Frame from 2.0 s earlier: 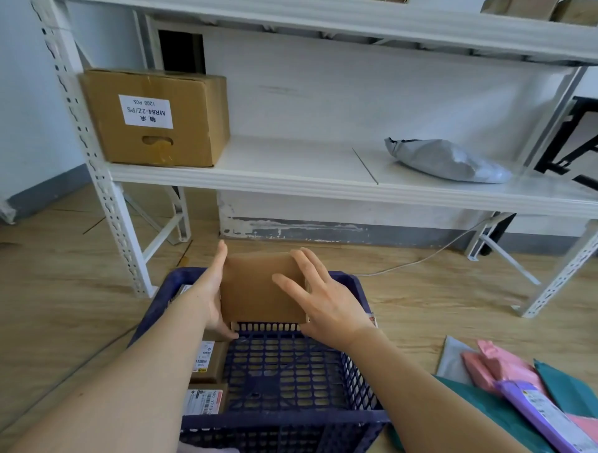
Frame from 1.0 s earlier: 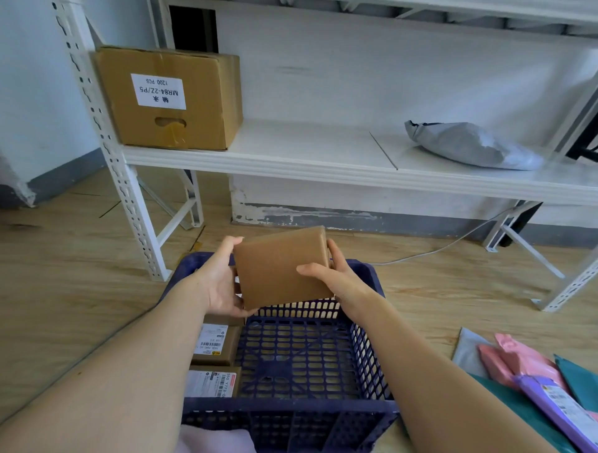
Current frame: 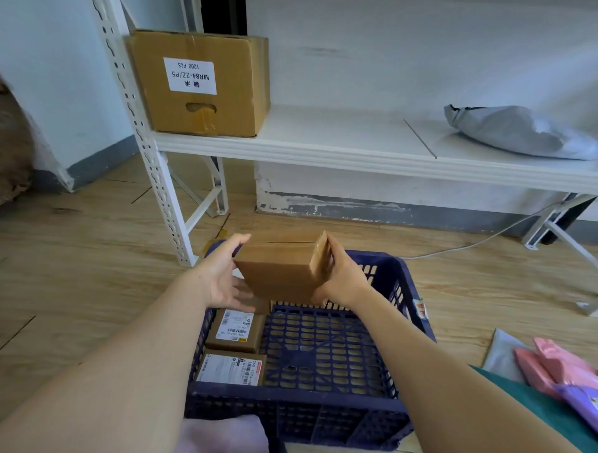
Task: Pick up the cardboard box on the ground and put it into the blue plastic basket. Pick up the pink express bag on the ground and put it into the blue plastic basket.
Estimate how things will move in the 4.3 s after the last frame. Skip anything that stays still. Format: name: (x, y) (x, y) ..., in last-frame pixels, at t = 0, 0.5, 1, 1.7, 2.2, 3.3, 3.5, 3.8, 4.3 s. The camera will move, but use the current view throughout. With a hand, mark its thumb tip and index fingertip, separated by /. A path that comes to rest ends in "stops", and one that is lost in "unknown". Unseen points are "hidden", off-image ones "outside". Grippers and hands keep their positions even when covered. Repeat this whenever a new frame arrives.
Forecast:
small brown cardboard box: (282, 267) (258, 263) (259, 273) (242, 309) stops
left hand: (256, 240)/(259, 263) (232, 235)/(227, 271) (233, 275)/(237, 275) (223, 314)/(215, 306) (225, 334)/(230, 292) (264, 299)/(264, 261) (309, 297)/(312, 269) (404, 306)/(405, 286) (538, 359)/(550, 340)
right hand: (306, 298)/(327, 233) (297, 297)/(290, 235) (307, 273)/(303, 251) (270, 312)/(267, 309) (260, 321)/(255, 304) (319, 299)/(321, 296) (352, 303)/(348, 295) (439, 332)/(427, 322) outside

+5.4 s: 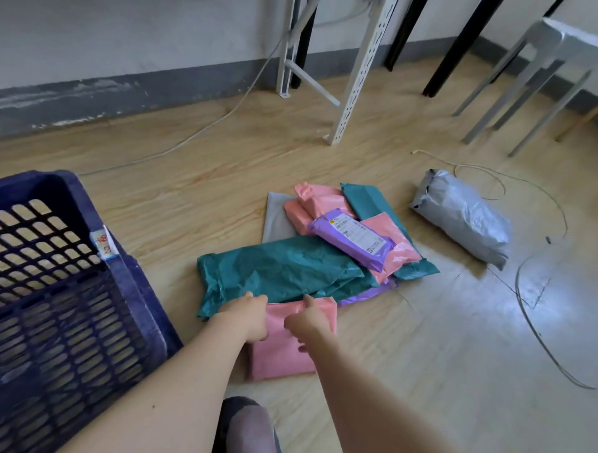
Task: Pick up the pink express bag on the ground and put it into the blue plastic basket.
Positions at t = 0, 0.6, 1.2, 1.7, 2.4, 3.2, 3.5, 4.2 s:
pink express bag: (288, 341) (288, 341) (294, 336) (283, 299) outside outside outside outside
left hand: (263, 331)/(264, 305) (247, 324)/(253, 309) (267, 306)/(279, 308) (245, 244)/(246, 250) outside outside outside outside
right hand: (294, 321)/(306, 293) (300, 332)/(299, 297) (302, 300)/(302, 313) (324, 263)/(318, 255) (83, 208)/(41, 210) outside outside outside

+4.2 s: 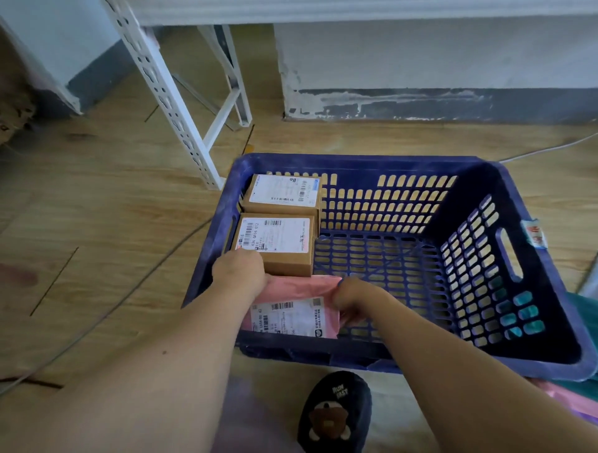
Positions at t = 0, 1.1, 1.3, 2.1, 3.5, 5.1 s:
pink express bag: (288, 308) (289, 314) (289, 317) (285, 319) (263, 280) (263, 280)
left hand: (269, 273)/(249, 267) (273, 337)/(262, 316) (267, 339)/(269, 307) (251, 335)/(262, 319) outside outside
right hand: (334, 308)/(328, 313) (319, 313)/(318, 302) (317, 322)/(317, 319) (309, 341)/(325, 315) outside outside

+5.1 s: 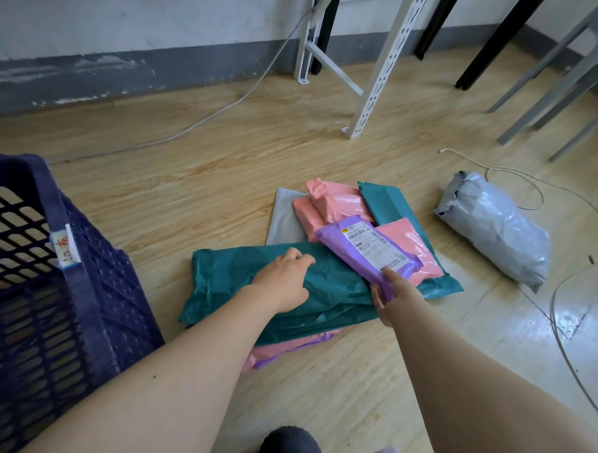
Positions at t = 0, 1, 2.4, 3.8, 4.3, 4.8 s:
purple express bag: (368, 252) (276, 245) hidden hidden hidden hidden
left hand: (303, 285)/(313, 255) (236, 187)/(222, 196) outside outside outside outside
right hand: (381, 264)/(381, 272) (339, 229)/(343, 232) outside outside outside outside

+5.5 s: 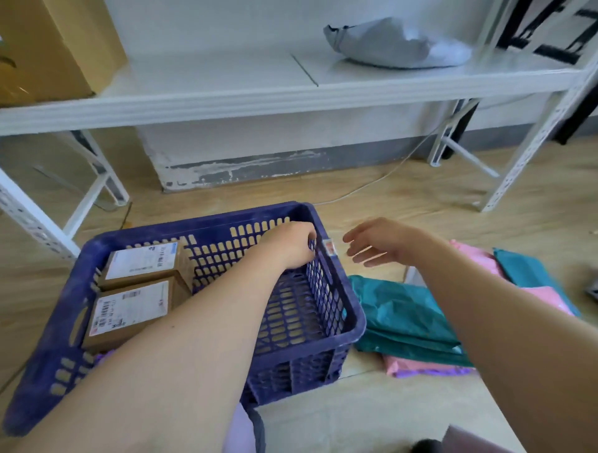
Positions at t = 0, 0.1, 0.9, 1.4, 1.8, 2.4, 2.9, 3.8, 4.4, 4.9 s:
pink express bag with orange handwriting: (547, 299) (547, 299) (547, 299) (547, 299) (559, 300) (582, 294) (483, 230) (383, 199) (200, 285) (125, 354)
left hand: (312, 249)/(315, 236) (336, 246)/(339, 231) (463, 294)/(467, 279) (486, 307)/(496, 291) (482, 308)/(489, 292) (476, 298)/(481, 280) (425, 210)/(439, 242) (329, 227)/(307, 215) (173, 232)/(170, 244) (83, 338)/(76, 343)
right hand: (352, 250)/(343, 245) (380, 248)/(372, 245) (543, 308)/(535, 306) (543, 337)/(542, 334) (545, 317)/(535, 329) (555, 311)/(558, 317) (514, 251)/(499, 244) (397, 229)/(385, 224) (250, 246)/(233, 240) (195, 342)/(189, 340)

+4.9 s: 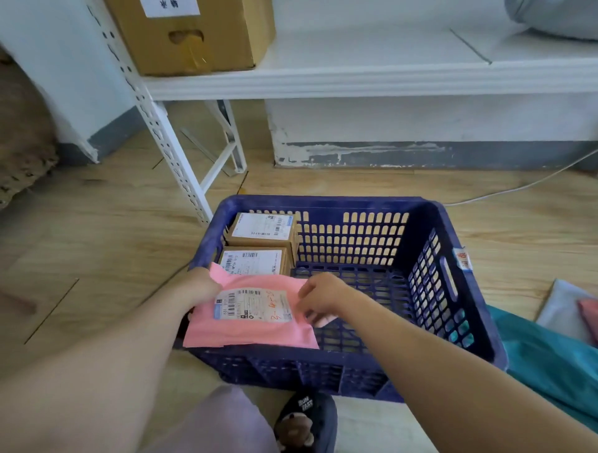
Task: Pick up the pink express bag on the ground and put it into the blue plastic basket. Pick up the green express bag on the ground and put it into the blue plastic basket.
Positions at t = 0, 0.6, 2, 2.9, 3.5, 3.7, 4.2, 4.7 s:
pink express bag with orange handwriting: (252, 308) (246, 315) (250, 321) (272, 322) (290, 322) (290, 322) hidden hidden
left hand: (217, 282)/(210, 284) (242, 337)/(239, 308) (232, 301)/(215, 327) (377, 257)/(368, 248) outside outside outside (578, 368)/(592, 350)
right hand: (306, 317)/(299, 312) (271, 322)/(264, 308) (264, 346)/(267, 307) (427, 266)/(418, 262) outside outside outside outside

